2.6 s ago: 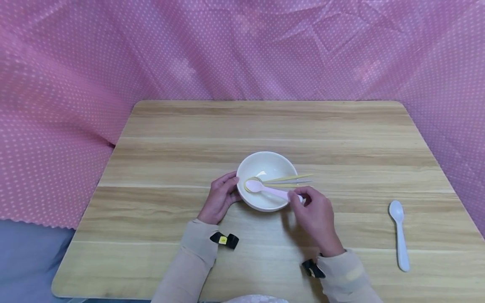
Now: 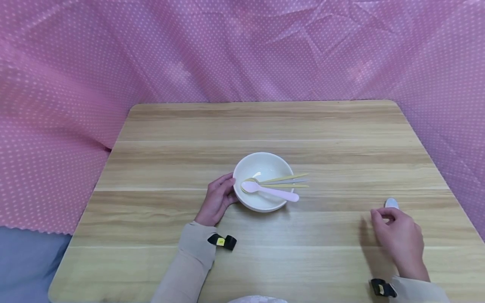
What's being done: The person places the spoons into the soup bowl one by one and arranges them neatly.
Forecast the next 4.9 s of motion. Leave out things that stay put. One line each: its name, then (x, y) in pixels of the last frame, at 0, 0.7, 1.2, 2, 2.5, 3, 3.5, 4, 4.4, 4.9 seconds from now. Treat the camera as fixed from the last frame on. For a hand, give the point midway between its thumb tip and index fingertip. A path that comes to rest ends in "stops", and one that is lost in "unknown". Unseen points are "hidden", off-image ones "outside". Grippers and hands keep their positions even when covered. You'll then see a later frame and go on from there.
pale blue-gray plastic spoon: (396, 231) (396, 231) (396, 231) (396, 232) (396, 231) (392, 228) (391, 227) (388, 220) (385, 213) (374, 206)
right hand: (371, 212) (384, 220) (391, 227) (392, 240) (391, 240) (388, 237) (385, 235) (389, 225) (388, 216) (380, 208)

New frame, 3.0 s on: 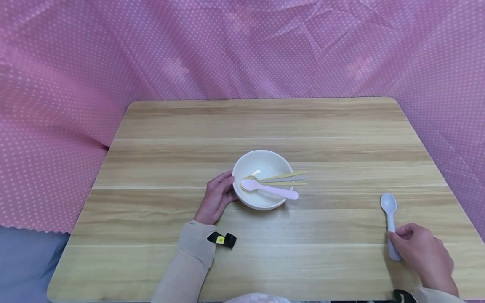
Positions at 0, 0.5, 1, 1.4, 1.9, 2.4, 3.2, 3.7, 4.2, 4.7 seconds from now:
pale blue-gray plastic spoon: (391, 226) (390, 224) (388, 218) (385, 211) (374, 204) (357, 198) (346, 188) (343, 186) (335, 185) (313, 185)
right hand: (387, 234) (385, 232) (388, 223) (387, 214) (379, 206) (363, 200) (354, 190) (352, 188) (343, 186) (320, 186)

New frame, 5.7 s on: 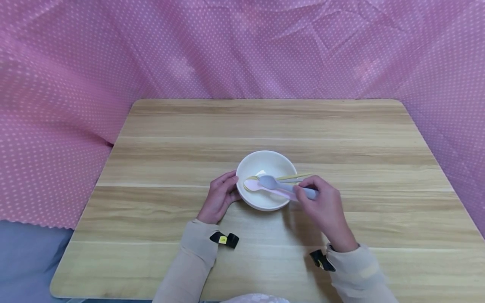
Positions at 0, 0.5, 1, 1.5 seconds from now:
pale blue-gray plastic spoon: (288, 189) (279, 187) (273, 187) hidden
right hand: (294, 188) (285, 186) (277, 188) unknown

